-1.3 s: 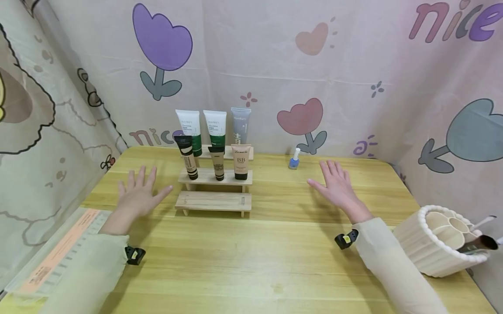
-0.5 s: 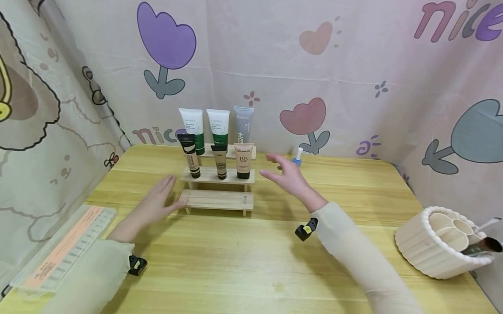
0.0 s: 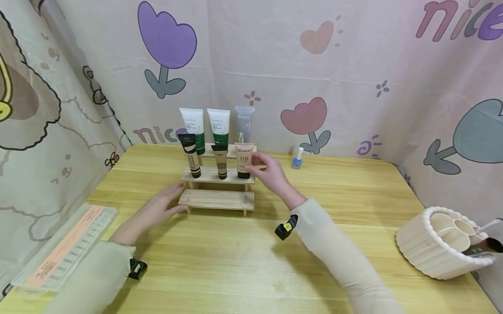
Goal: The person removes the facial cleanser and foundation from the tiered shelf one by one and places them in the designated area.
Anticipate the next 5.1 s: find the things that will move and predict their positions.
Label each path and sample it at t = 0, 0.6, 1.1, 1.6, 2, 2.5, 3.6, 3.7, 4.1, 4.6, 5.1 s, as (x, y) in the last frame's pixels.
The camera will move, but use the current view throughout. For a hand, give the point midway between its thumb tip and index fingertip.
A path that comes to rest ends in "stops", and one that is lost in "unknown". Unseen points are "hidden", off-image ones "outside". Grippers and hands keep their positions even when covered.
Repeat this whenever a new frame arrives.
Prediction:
pink BB cream tube: (244, 160) (244, 160) (267, 164) (283, 179) (280, 185) stops
right hand: (241, 161) (241, 162) (264, 166) (280, 179) (278, 183) (278, 186) (269, 169) (260, 168) (230, 165) (217, 159) (219, 161)

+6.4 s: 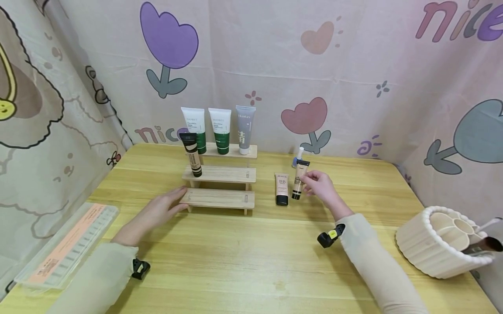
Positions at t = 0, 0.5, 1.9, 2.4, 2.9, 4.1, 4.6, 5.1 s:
small tan foundation tube: (299, 179) (304, 188) stops
right hand: (297, 179) (302, 187) (303, 188) (306, 183) (281, 164) (193, 160) (185, 157) (186, 156)

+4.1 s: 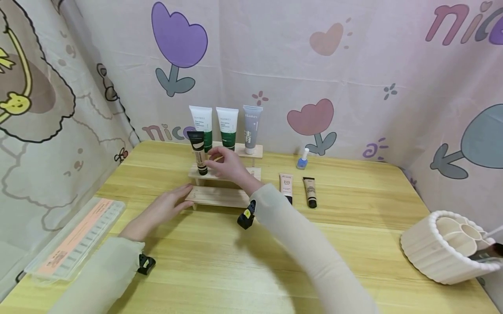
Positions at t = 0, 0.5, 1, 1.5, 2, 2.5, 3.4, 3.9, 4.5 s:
black and beige foundation tube: (200, 154) (200, 153) (200, 153) (213, 154) (271, 153) (326, 170) (338, 192) stops
right hand: (199, 158) (192, 155) (193, 154) (207, 155) (265, 156) (323, 172) (338, 190) (334, 191) (337, 188)

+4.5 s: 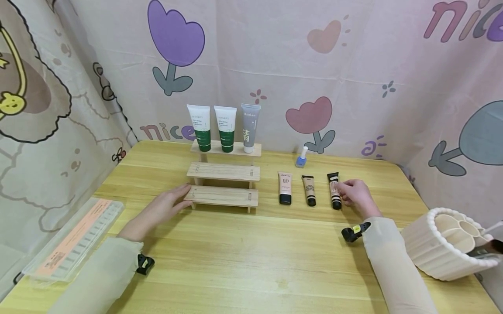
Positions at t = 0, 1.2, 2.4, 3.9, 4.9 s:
gray facial cleanser tube: (250, 128) (250, 128) (254, 131) (286, 236) (286, 241)
right hand: (336, 186) (256, 128) (251, 131) (283, 230) (286, 234)

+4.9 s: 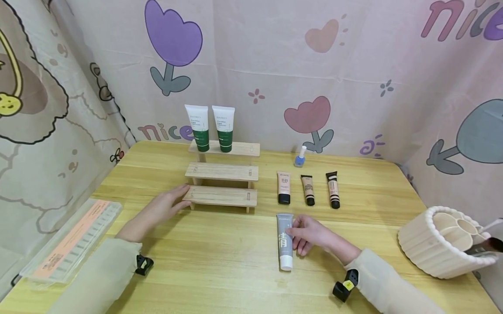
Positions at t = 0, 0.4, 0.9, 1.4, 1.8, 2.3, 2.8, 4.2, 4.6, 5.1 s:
white and green cleanser tube: (224, 128) (224, 128) (224, 128) (224, 128) (224, 129) (224, 129) (236, 133) (302, 213) (310, 236) (313, 241)
right hand: (285, 234) (286, 220) (264, 170) (232, 126) (226, 111) (226, 111) (241, 117) (311, 194) (314, 215) (315, 222)

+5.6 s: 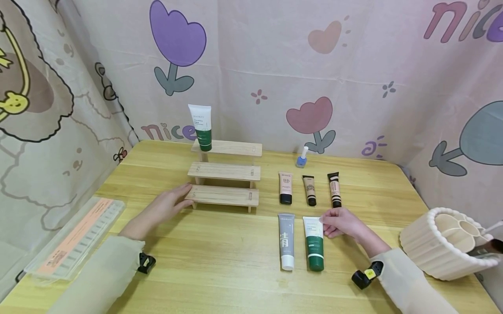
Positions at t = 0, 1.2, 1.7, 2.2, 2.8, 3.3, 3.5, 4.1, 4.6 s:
white and green cleanser tube: (203, 127) (203, 127) (203, 127) (203, 127) (202, 127) (202, 127) (203, 127) (217, 134) (269, 159)
right hand: (317, 224) (295, 179) (249, 152) (218, 121) (203, 107) (202, 108) (203, 109) (222, 114) (278, 139)

